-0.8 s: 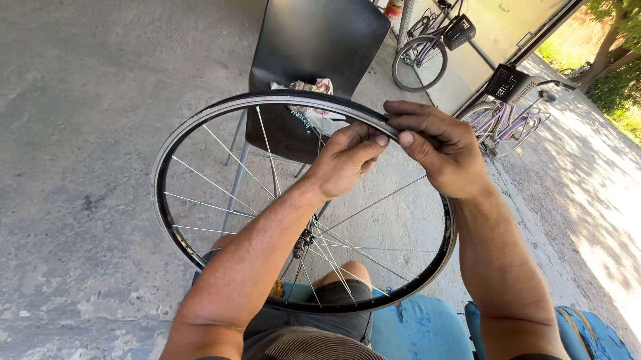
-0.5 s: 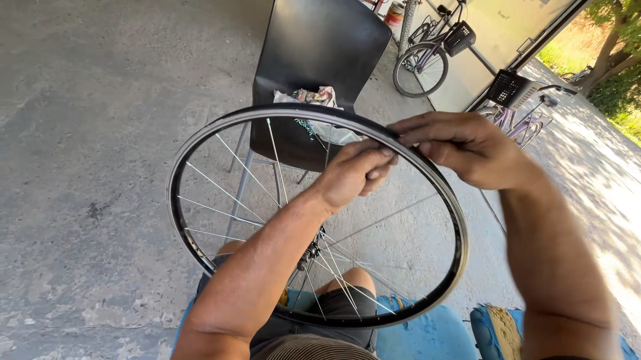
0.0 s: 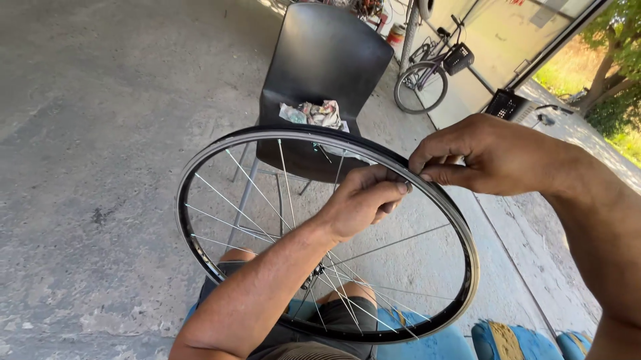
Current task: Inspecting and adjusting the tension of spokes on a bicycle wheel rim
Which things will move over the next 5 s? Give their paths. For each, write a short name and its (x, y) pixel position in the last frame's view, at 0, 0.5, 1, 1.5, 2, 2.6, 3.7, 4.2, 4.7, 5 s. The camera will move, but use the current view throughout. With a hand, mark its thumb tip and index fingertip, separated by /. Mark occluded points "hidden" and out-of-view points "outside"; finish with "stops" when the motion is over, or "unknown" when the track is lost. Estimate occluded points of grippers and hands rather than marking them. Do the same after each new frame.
black and silver spoked bicycle wheel without tire: (327, 236) (325, 235) (329, 241) (338, 238) (341, 241) (341, 238) (332, 225) stops
left hand: (406, 188)/(394, 198) (403, 185)/(401, 186) (399, 176)/(402, 194) (408, 184)/(401, 181) (407, 188)/(408, 192) (409, 191)/(402, 187) (373, 151)/(355, 149) (368, 148)/(350, 145) (367, 143)/(356, 138) (371, 148)/(356, 139)
right hand: (425, 182)/(412, 175) (423, 180)/(409, 173) (421, 179)/(405, 176) (426, 174)/(410, 167) (430, 181)/(412, 174) (427, 178)/(409, 173) (368, 117)/(356, 87) (370, 119)/(357, 91) (374, 121)/(360, 98) (375, 122)/(360, 98)

